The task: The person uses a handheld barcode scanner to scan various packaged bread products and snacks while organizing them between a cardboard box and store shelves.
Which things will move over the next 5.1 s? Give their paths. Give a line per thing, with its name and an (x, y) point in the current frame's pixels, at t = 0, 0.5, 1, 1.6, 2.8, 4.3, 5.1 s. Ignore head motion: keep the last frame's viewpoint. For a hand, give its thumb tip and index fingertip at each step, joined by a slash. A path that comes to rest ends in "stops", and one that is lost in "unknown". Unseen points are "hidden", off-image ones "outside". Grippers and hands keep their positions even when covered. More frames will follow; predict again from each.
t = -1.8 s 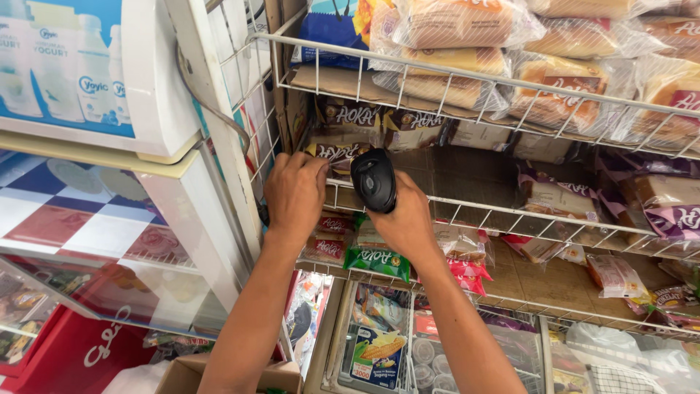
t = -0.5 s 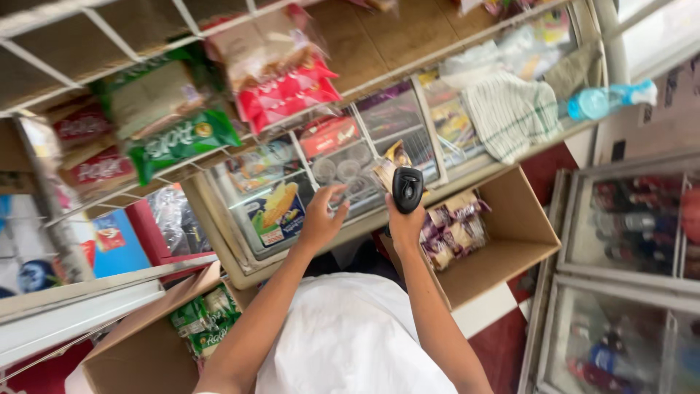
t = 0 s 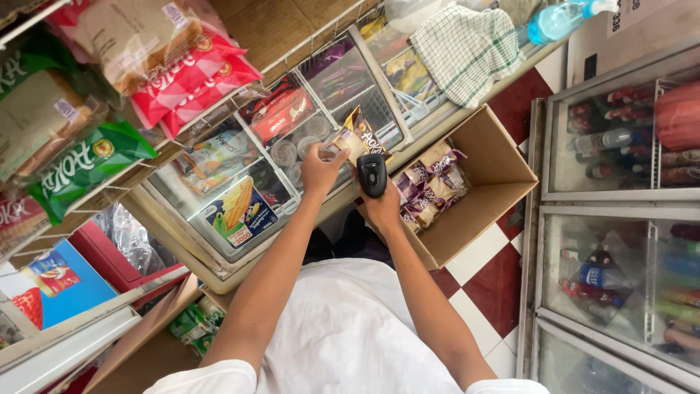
black handheld barcode scanner: (372, 175) (388, 168) (393, 164) (392, 156) (351, 202) (243, 147) (40, 177)
brown and yellow Aoka bread pack: (357, 139) (349, 146) (347, 160) (328, 161) (326, 151) (184, 232) outside
left hand: (348, 151)/(327, 145) (337, 167)/(327, 164) (349, 208)/(346, 195) (323, 195)/(316, 165) (335, 190)/(326, 160) (161, 327)/(125, 330) outside
right hand: (359, 185)/(367, 175) (362, 174)/(367, 166) (361, 171)/(368, 156) (360, 179)/(374, 163) (336, 223)/(342, 220) (219, 197)/(218, 165) (42, 251)/(23, 213)

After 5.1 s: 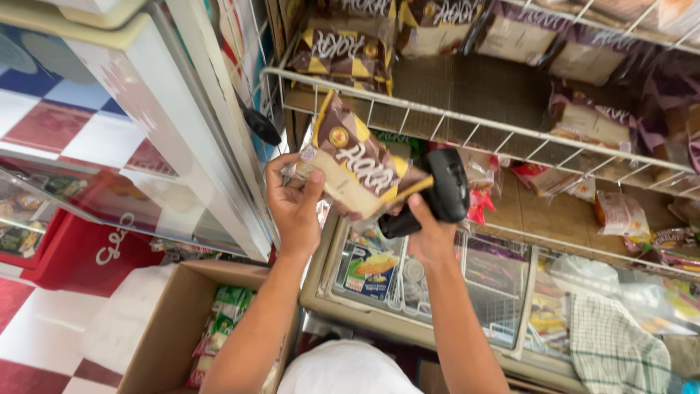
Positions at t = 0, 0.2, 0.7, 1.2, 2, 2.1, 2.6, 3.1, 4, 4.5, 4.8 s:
black handheld barcode scanner: (446, 186) (430, 159) (417, 64) (398, 60) (378, 75) (391, 81) (465, 326) outside outside outside outside
brown and yellow Aoka bread pack: (355, 164) (365, 105) (359, 34) (352, 34) (350, 46) (346, 44) (348, 80) hidden hidden hidden hidden
left hand: (322, 176)/(304, 160) (323, 123)/(299, 111) (332, 66)/(305, 26) (326, 64)/(305, 17) (341, 76)/(335, 36) (346, 85)/(341, 47) (456, 300)/(459, 297) outside outside outside outside
right hand: (413, 200)/(416, 187) (394, 172)/(402, 157) (381, 81)/(384, 74) (372, 81)/(376, 72) (364, 96)/(376, 80) (371, 101)/(384, 86) (445, 316)/(452, 312) outside outside outside outside

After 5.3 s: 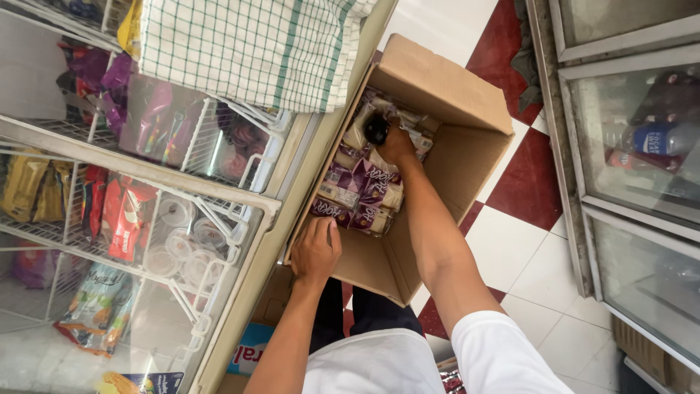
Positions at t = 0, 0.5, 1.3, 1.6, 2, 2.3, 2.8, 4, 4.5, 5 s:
black handheld barcode scanner: (376, 129) (388, 176) (313, 275) (218, 209) (226, 206) (240, 221) (248, 253) (238, 263) (238, 282) (224, 333)
purple Aoka bread pack: (362, 126) (366, 170) (234, 304) (150, 342) (173, 330) (177, 332) (174, 346) outside outside outside
purple Aoka bread pack: hidden (365, 209) outside (138, 369) (133, 308) (137, 344) stops
left hand: (333, 222)/(331, 221) (332, 228)/(329, 222) (253, 262)/(264, 250) (163, 329)/(167, 315) (178, 322)/(184, 301) (192, 310)/(183, 292) (200, 317)/(191, 297) (207, 392)/(174, 350) (187, 382)/(153, 353) (163, 360)/(123, 343)
right hand: (376, 145)/(391, 114) (378, 196)/(387, 181) (313, 304)/(303, 277) (219, 242)/(217, 227) (222, 235)/(212, 216) (231, 248)/(227, 230) (230, 277)/(235, 266) (232, 295)/(229, 266) (232, 320)/(228, 282) (217, 360)/(216, 333)

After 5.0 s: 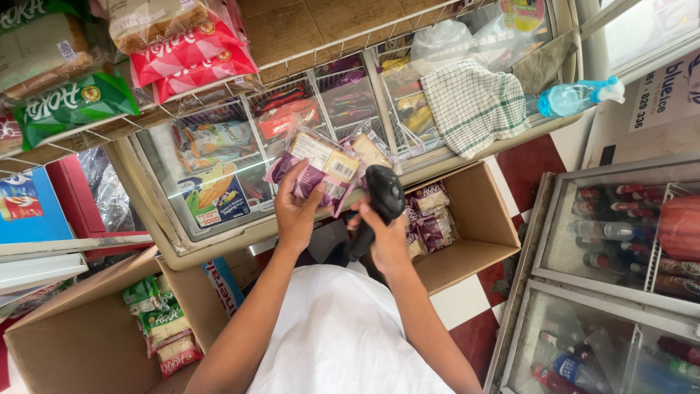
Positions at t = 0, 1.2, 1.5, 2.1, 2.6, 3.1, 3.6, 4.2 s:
black handheld barcode scanner: (383, 194) (344, 150) (269, 122) (268, 27) outside outside outside outside
purple Aoka bread pack: (315, 170) (298, 164) (245, 150) (234, 85) outside outside outside outside
left hand: (324, 186)/(309, 161) (273, 194)/(259, 177) (189, 207)/(188, 189) (115, 175)/(63, 145) outside outside outside outside
right hand: (363, 206)/(365, 197) (320, 173)/(323, 154) (252, 157)/(253, 115) (247, 73)/(220, 36) outside outside outside outside

